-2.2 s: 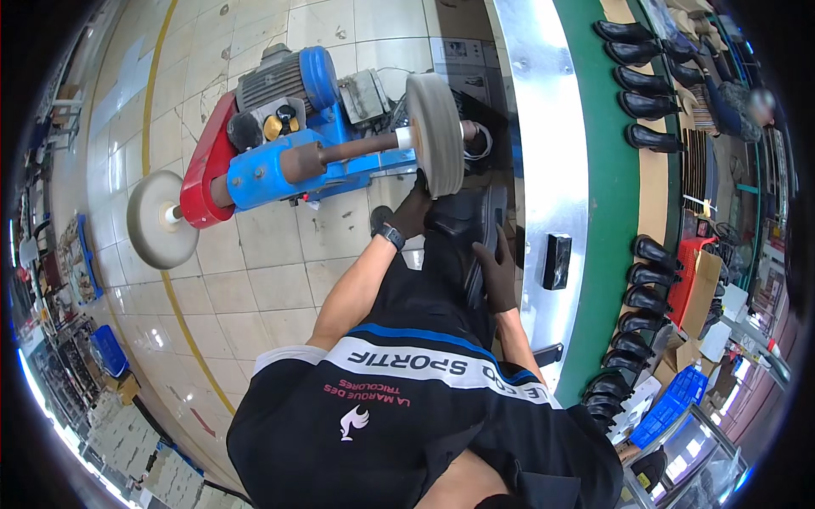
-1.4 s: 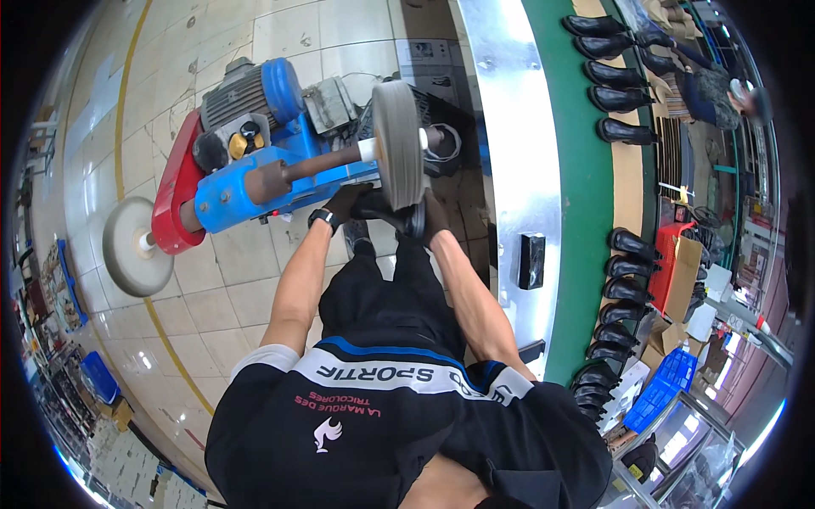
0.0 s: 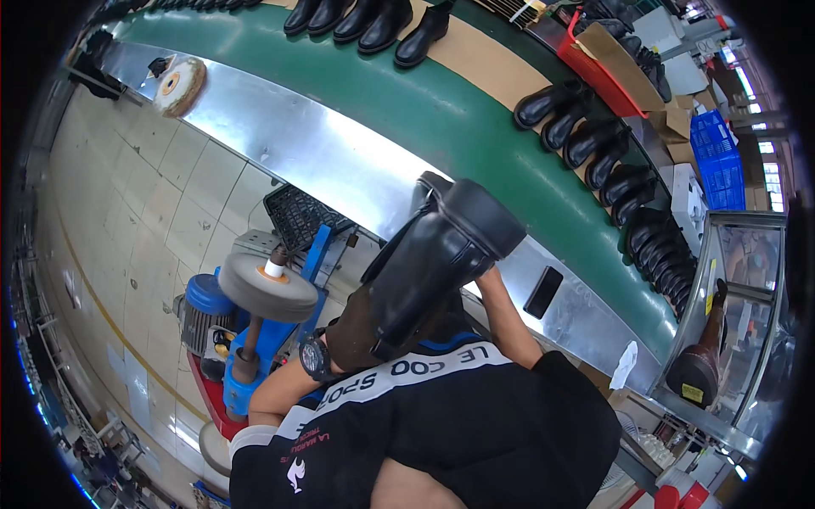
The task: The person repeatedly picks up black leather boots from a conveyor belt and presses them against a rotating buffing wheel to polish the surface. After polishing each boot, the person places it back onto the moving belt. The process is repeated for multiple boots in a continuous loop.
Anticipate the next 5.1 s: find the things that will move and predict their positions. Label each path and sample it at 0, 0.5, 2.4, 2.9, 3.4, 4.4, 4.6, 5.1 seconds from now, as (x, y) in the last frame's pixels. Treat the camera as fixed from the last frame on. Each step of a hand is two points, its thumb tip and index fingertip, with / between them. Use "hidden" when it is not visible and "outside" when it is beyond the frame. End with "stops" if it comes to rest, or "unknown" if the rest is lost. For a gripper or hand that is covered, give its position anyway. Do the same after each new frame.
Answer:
black leather ankle boot: (439, 261) (379, 301) (317, 330) (476, 179) (536, 81) (528, 90) stops
black polishing wax block: (451, 233) (451, 233) (451, 233) (451, 233) (451, 233) (368, 277) (335, 307) (330, 311)
left hand: (430, 315)/(438, 295) (383, 354)/(384, 329) (324, 327)/(324, 311) (424, 294)/(448, 249) (342, 275)/(344, 261) (374, 307)/(370, 292) (351, 312)/(340, 299) (341, 314)/(330, 297)
right hand: (440, 228)/(448, 205) (402, 276)/(396, 261) (354, 327)/(368, 303) (439, 231)/(457, 204) (499, 91)/(504, 87) (384, 299)/(376, 261) (350, 328)/(343, 290) (340, 327)/(341, 292)

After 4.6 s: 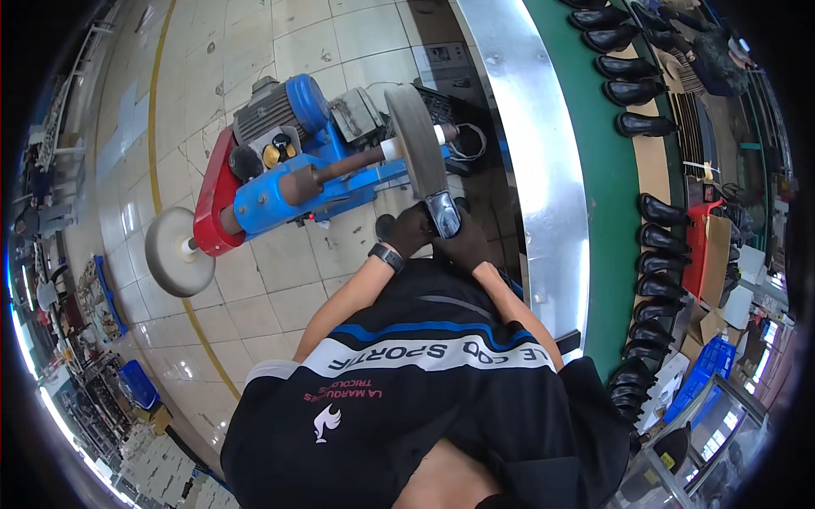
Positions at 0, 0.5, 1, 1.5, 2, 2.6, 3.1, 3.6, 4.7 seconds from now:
black leather ankle boot: (644, 125) (644, 125) (644, 125) (644, 125) (639, 129) (646, 146) (526, 243) (467, 237) (422, 230)
black polishing wax block: (443, 214) (439, 212) (509, 195) (566, 248) stops
left hand: (441, 230)/(442, 211) (432, 223)/(436, 202) (410, 218)/(415, 205) (347, 242)/(346, 236) (322, 272)/(321, 260) (595, 168)/(542, 66) (443, 162)/(471, 162) (405, 177)/(436, 177) (429, 187)/(450, 193)
right hand: (437, 240)/(455, 207) (424, 232)/(447, 207) (491, 208)/(505, 200) (576, 205)/(591, 195) (649, 125)/(650, 127) (692, 150)/(690, 150) (550, 287)/(560, 256) (466, 250)/(461, 247) (450, 241)/(432, 212)

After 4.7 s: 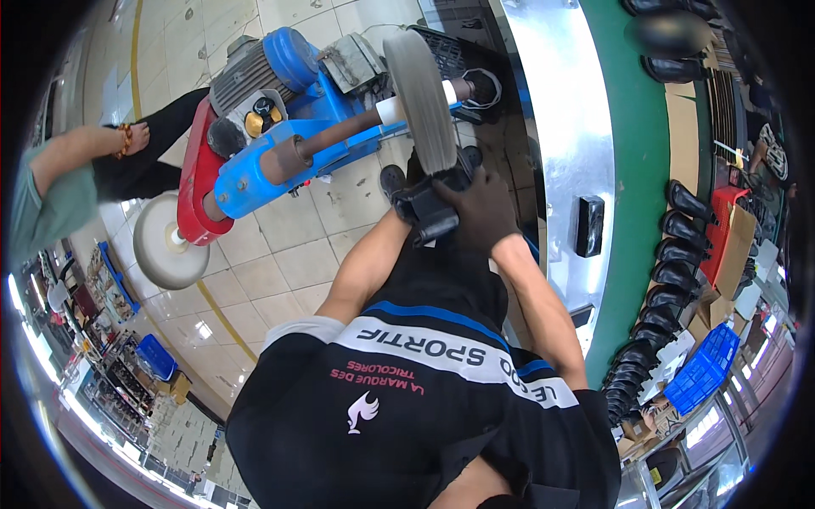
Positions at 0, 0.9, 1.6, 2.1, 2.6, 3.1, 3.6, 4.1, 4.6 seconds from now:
black leather ankle boot: (430, 204) (449, 187) (451, 205) (478, 234) (453, 206) (433, 229) (447, 231) (469, 211) (462, 223)
left hand: (438, 150)/(462, 156) (385, 149)/(407, 147) (503, 144)/(489, 148) (471, 274)/(482, 256) (440, 150)/(446, 144) (383, 177)/(396, 177) (440, 181)/(448, 161) (450, 177)/(449, 140) (433, 202)/(436, 174)
right hand: (463, 219)/(442, 184) (486, 181)/(468, 185) (435, 219)/(435, 199) (485, 219)/(466, 215) (463, 182)/(439, 183) (450, 223)/(440, 219) (463, 263)/(478, 210) (502, 228)/(466, 217) (506, 237)/(464, 233)

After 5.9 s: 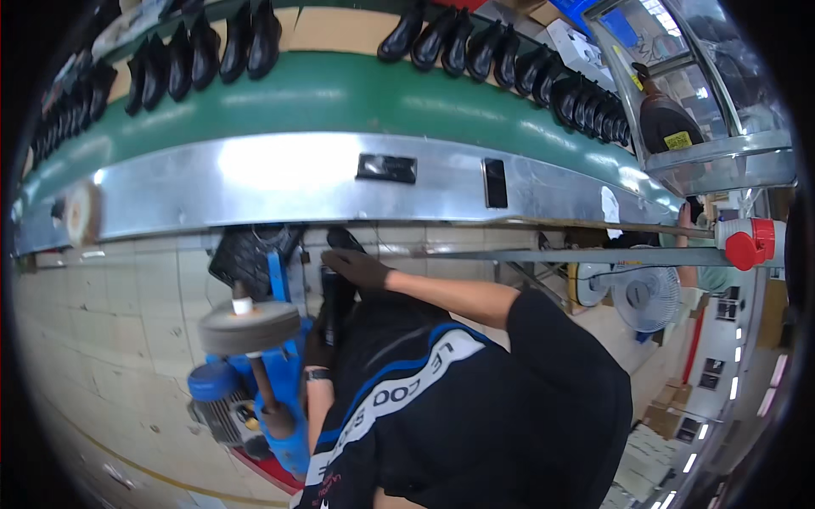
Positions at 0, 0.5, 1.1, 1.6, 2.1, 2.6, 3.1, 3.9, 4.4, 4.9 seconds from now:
black leather ankle boot: (336, 293) (338, 72) (378, 19) (377, 26) stops
black leather ankle boot: (264, 41) (264, 41) (264, 41) (257, 48) (279, 68) (358, 250) (370, 297) (341, 296) (339, 324) (341, 313)
left hand: (331, 329)/(326, 311) (201, 250)/(216, 223) (248, 269)/(259, 261) (253, 301)/(264, 293) (248, 212)/(245, 204) (299, 278)/(311, 259) (325, 319)/(304, 310) (269, 332)/(276, 298) (286, 316)/(285, 302) (292, 318)/(296, 295)
right hand: (324, 266)/(323, 250) (387, 84)/(385, 87) (355, 62)/(365, 55) (241, 47)/(274, 30) (289, 67)/(281, 66) (390, 197)/(305, 176) (424, 301)/(397, 282) (370, 302)/(362, 302) (367, 314)/(322, 318) (363, 326)/(326, 314)

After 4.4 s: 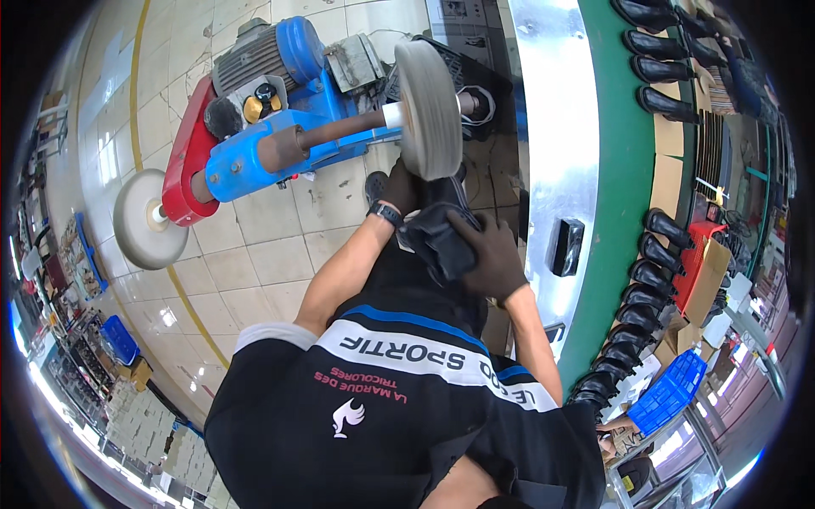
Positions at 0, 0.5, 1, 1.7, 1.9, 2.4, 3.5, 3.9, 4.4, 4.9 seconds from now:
black leather ankle boot: (439, 229) (442, 224) (426, 198) (449, 212) (484, 209) (452, 224) (455, 230) (459, 226) (464, 218) (440, 224)
left hand: (431, 159)/(440, 153) (411, 155)/(434, 157) (369, 165)/(372, 160) (500, 166)/(487, 166) (517, 234)/(510, 225) (399, 153)/(422, 162) (434, 172)/(449, 162) (414, 207)/(430, 186) (417, 145)/(448, 150) (397, 166)/(426, 177)
right hand: (460, 263)/(453, 214) (448, 261)/(457, 218) (474, 185)/(452, 190) (421, 229)/(419, 206) (431, 223)/(425, 200) (474, 206)/(438, 204) (462, 266)/(484, 216) (478, 252)/(463, 237) (504, 238)/(491, 223) (467, 246)/(473, 222)

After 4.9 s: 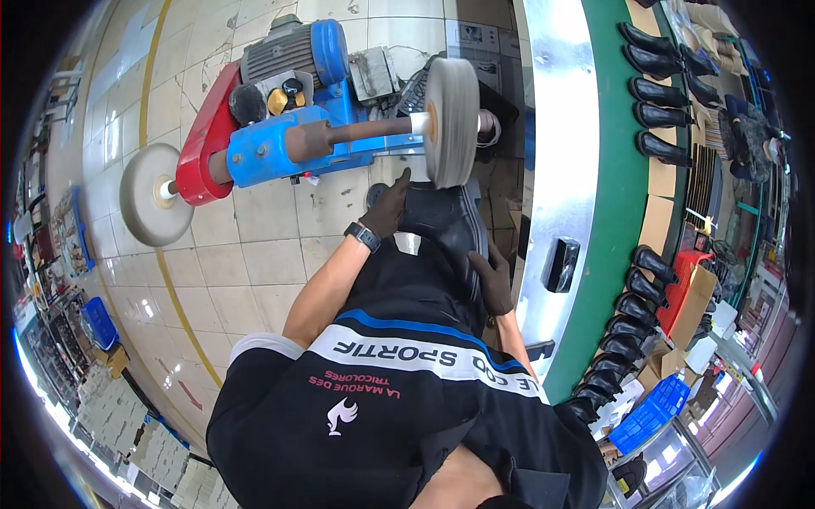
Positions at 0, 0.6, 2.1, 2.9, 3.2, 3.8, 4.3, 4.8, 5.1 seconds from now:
black leather ankle boot: (451, 229) (430, 192) (643, 297) (663, 240) stops
black polishing wax block: (562, 265) (562, 265) (562, 265) (562, 265) (562, 265) (545, 239) (456, 197) stops
left hand: (411, 175)/(436, 188) (410, 168)/(416, 177) (583, 237)/(600, 230) (559, 179)/(564, 169) (556, 176)/(559, 171) (480, 242)/(491, 244) (436, 206)/(434, 201) (446, 187)/(456, 172) (445, 200)/(452, 174)
right hand: (473, 254)/(478, 233) (479, 177)/(442, 184) (585, 304)/(586, 295) (633, 214)/(636, 226) (600, 222)/(599, 226) (520, 247)/(543, 238) (431, 217)/(463, 187) stops

